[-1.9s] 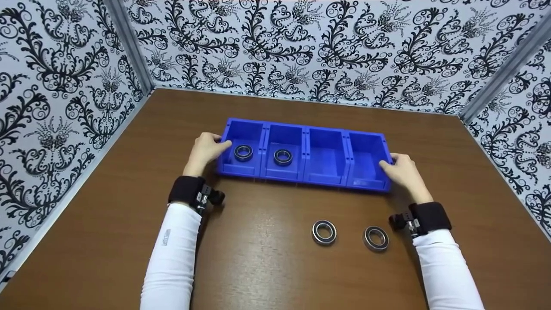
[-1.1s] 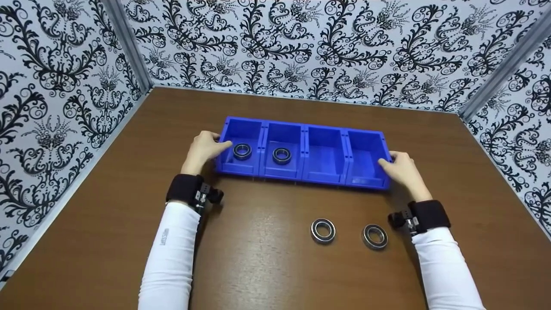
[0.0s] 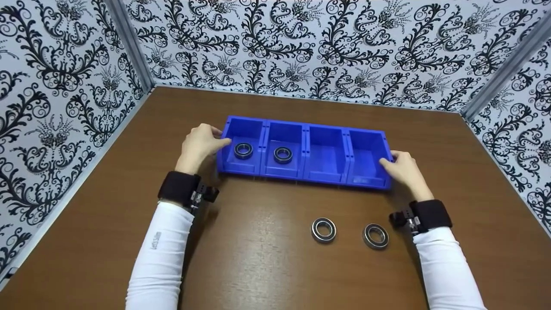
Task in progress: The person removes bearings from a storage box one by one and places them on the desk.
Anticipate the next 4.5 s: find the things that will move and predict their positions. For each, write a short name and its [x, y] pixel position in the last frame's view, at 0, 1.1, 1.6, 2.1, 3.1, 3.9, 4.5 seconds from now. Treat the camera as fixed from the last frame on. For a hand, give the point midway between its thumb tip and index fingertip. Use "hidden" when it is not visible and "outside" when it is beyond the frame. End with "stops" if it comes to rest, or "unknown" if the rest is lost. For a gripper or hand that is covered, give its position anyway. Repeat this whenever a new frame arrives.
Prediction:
left hand: [227, 139] [238, 134] [254, 138] [268, 140] [289, 147] [290, 150] [290, 157]

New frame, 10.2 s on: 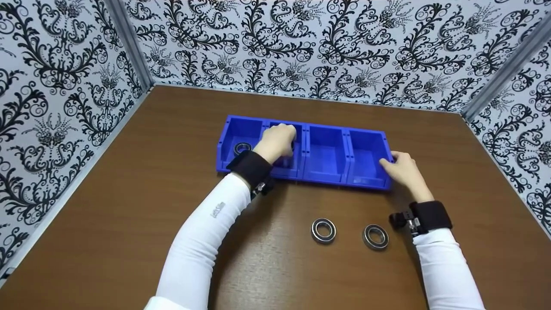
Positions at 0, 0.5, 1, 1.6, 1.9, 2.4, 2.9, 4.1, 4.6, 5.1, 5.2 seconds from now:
steel ball bearing with black seal: [290, 145] [292, 141] [293, 138] [294, 137] [293, 136] [293, 137] [292, 139] [289, 150] [287, 156] [286, 163] [285, 164]
left hand: [291, 150] [292, 148] [292, 145] [292, 144] [292, 144] [290, 146] [292, 146] [290, 157] [286, 164] [286, 170] [287, 171]

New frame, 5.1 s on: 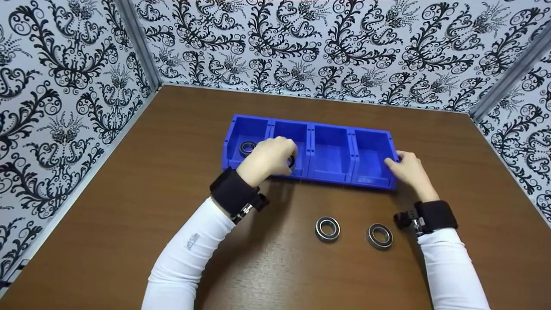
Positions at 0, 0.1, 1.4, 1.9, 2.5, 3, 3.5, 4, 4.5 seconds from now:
steel ball bearing with black seal: [290, 161] [290, 163] [290, 188] [288, 198] [287, 207] [287, 214] [286, 218] stops
left hand: [291, 168] [291, 170] [290, 194] [291, 204] [289, 214] [287, 223] [285, 224] stops

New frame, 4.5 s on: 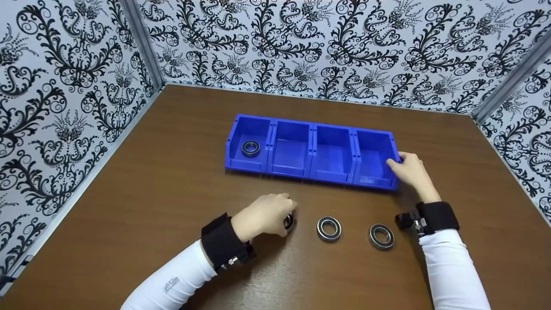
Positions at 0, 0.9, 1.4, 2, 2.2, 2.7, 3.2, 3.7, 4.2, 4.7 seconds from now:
left hand: [287, 228] [287, 229] [287, 230] [288, 230] [288, 230] [288, 230] [287, 225] [284, 217] [276, 203] [270, 190]

